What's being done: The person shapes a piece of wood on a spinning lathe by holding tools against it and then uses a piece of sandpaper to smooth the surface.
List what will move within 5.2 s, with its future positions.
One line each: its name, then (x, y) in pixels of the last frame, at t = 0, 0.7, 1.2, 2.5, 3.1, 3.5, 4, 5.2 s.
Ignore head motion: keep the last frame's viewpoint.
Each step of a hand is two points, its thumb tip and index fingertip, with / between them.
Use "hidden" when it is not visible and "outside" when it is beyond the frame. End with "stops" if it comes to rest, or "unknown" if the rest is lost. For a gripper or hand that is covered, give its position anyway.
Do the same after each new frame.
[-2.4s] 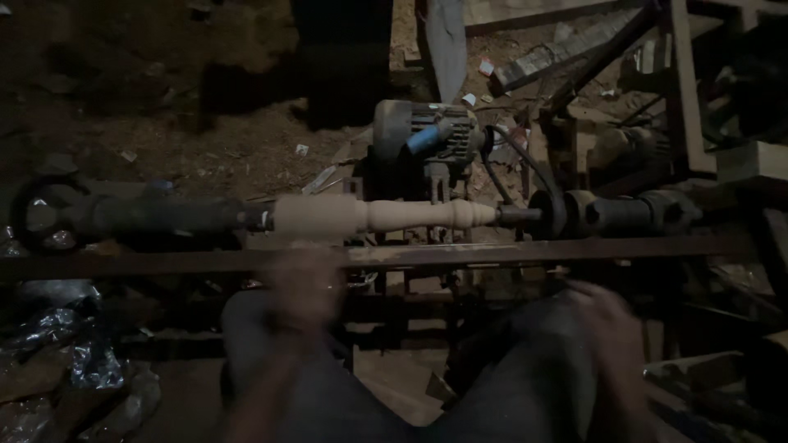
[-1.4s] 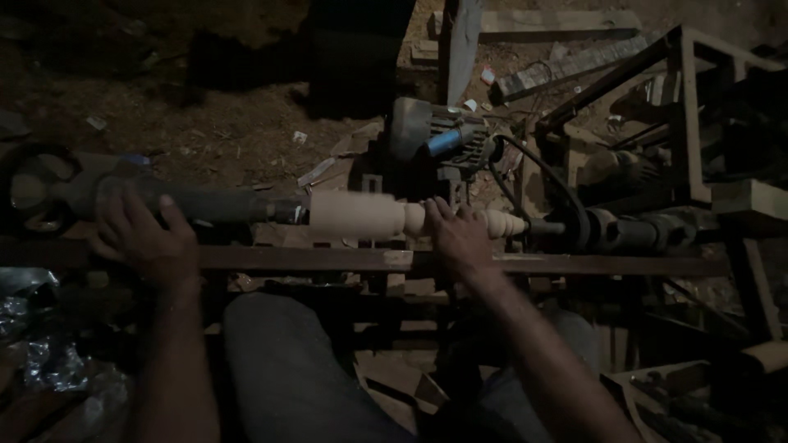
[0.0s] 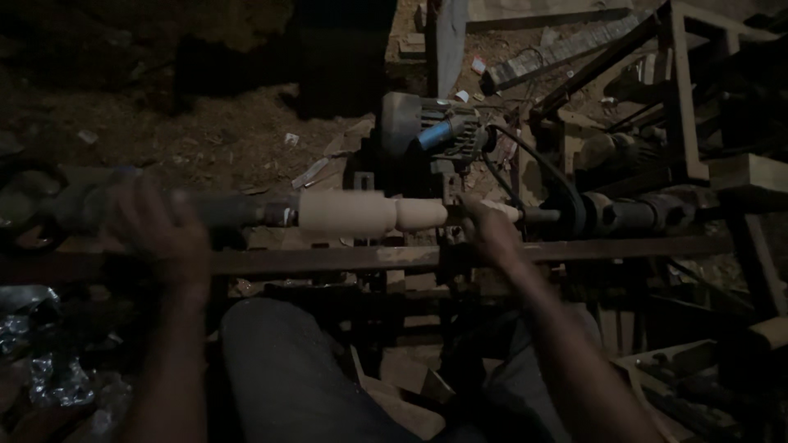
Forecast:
small dark piece of sandpaper: (456, 212) (442, 218) (425, 219) (439, 189) (424, 202) (430, 202) (438, 205) (423, 193)
left hand: (177, 191)/(149, 176) (375, 122)/(374, 100) (363, 121)/(363, 103) (434, 187)/(436, 176) (416, 183)/(417, 188) (422, 182)/(426, 189) (436, 178)/(442, 188) (418, 189)/(424, 181)
right hand: (462, 222)/(452, 196) (438, 234)/(437, 216) (430, 237)/(424, 214) (441, 197)/(444, 194) (423, 216)/(435, 211) (428, 217)/(440, 208) (437, 217)/(448, 212) (427, 205)/(438, 200)

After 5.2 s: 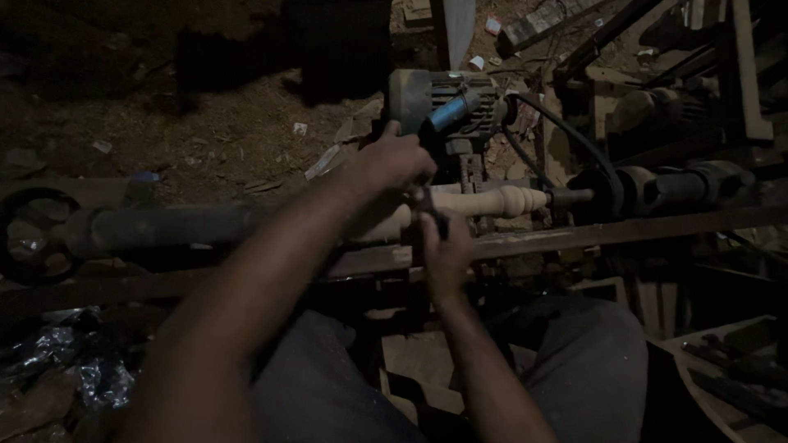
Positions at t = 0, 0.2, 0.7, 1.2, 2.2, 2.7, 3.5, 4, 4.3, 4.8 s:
small dark piece of sandpaper: (421, 201) (418, 201) (433, 201) (438, 205) (482, 192) (409, 205) (410, 209) (443, 210) hidden hidden
left hand: (416, 196)/(422, 187) (409, 185)/(419, 183) (418, 182)/(425, 181) (419, 200)/(427, 188) (469, 146)/(483, 144) (365, 320)/(368, 311) (419, 352)/(417, 346) (415, 354)/(413, 346) (405, 352)/(392, 358) (412, 356)/(397, 359)
right hand: (426, 215)/(438, 208) (419, 217)/(434, 213) (428, 216)/(440, 213) (433, 215)/(444, 211) (490, 199)/(497, 201) (416, 229)/(414, 192) (413, 231)/(403, 196) (437, 228)/(433, 198) (414, 233)/(426, 193) (424, 236)/(443, 196)

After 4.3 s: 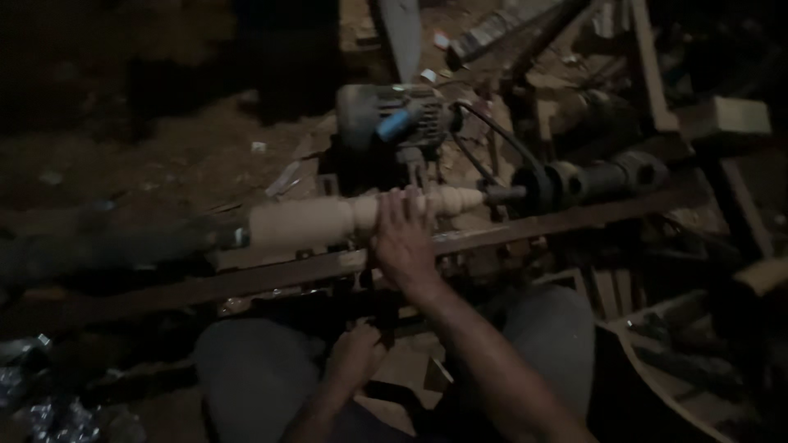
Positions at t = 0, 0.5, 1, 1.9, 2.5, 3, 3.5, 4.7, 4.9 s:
small dark piece of sandpaper: hidden hidden hidden (391, 296) (390, 276) (351, 256) (353, 250) stops
left hand: (379, 350)/(366, 357) (385, 352)/(370, 356) (391, 346)/(388, 343) (385, 325)/(383, 325) (385, 292)/(381, 291) (361, 276)/(350, 269) (359, 265)/(351, 270) (374, 271)/(360, 260) (365, 268)/(354, 261)
right hand: (378, 232)/(387, 194) (387, 234)/(402, 196) (393, 230)/(415, 190) (401, 297)/(395, 284) (397, 252)/(388, 265) (371, 250)/(350, 241) (365, 229)/(350, 225) (369, 256)/(347, 238) (366, 256)/(346, 237)

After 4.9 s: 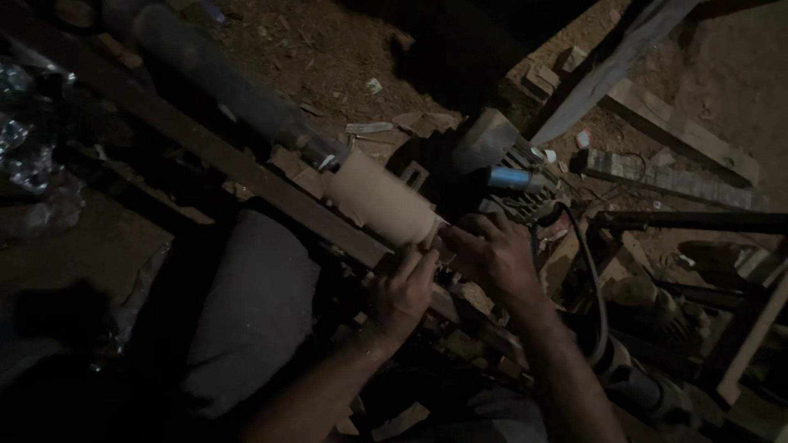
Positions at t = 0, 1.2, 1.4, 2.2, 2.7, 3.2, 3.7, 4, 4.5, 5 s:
small dark piece of sandpaper: (440, 239) (446, 324) (473, 302) (474, 233) (499, 247) (486, 230) (491, 232) (494, 229) (509, 232) (490, 233)
left hand: (429, 261)/(426, 248) (439, 320)/(432, 317) (428, 312)/(423, 300) (417, 314)/(409, 315) (499, 247)/(531, 226) (491, 211)/(495, 209) (499, 208)/(502, 212) (493, 205)/(495, 210) (505, 216)/(515, 222) (493, 215)/(496, 223)
right hand: (445, 254)/(445, 227) (447, 339)/(451, 320) (467, 314)/(469, 296) (466, 267)/(482, 218) (494, 267)/(501, 254) (481, 241)/(496, 233) (484, 241)/(495, 237) (490, 240)/(497, 236) (508, 250)/(517, 250) (480, 245)/(490, 249)

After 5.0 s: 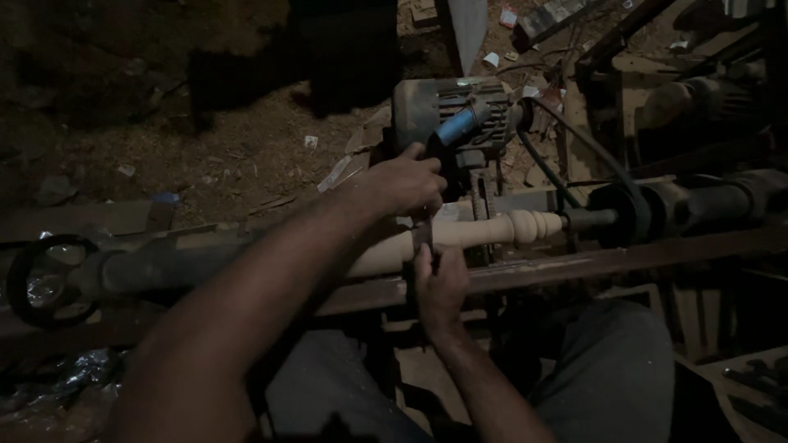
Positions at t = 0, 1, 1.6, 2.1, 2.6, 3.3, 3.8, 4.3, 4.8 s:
small dark piece of sandpaper: (422, 233) (410, 232) (393, 231) (414, 234) (399, 221) (429, 291) (437, 288) (427, 234) (405, 237)
left hand: (412, 215)/(422, 219) (405, 210)/(415, 209) (369, 246)/(366, 236) (297, 377)/(301, 387) (287, 375)/(294, 376) (429, 309)/(443, 325) (451, 307)/(426, 292) (437, 260)/(422, 263) (411, 254)/(410, 258)
right hand: (422, 249)/(433, 246) (418, 257)/(421, 244) (399, 250)/(404, 235) (423, 247)/(426, 231) (399, 238)/(401, 217) (435, 300)/(434, 271) (454, 279)/(432, 260) (434, 207)/(432, 213) (424, 232)/(420, 217)

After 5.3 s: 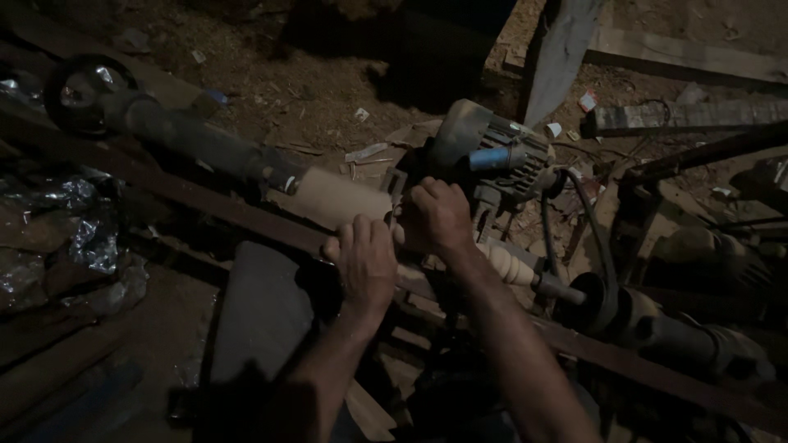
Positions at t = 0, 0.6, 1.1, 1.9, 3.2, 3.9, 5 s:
small dark piece of sandpaper: (394, 219) (390, 216) (397, 221) (395, 214) (375, 322) (424, 244) (377, 263)
left hand: (389, 229)/(383, 236) (389, 230)/(389, 241) (397, 235)/(386, 239) (394, 221)/(382, 232) (244, 226)/(248, 222) (216, 179)/(202, 160) (383, 284)/(380, 278)
right hand: (407, 219)/(412, 201) (405, 214)/(403, 199) (407, 231)/(400, 209) (403, 218)/(406, 200) (390, 325)/(385, 316) (431, 286)/(426, 238) (400, 269)/(389, 247)

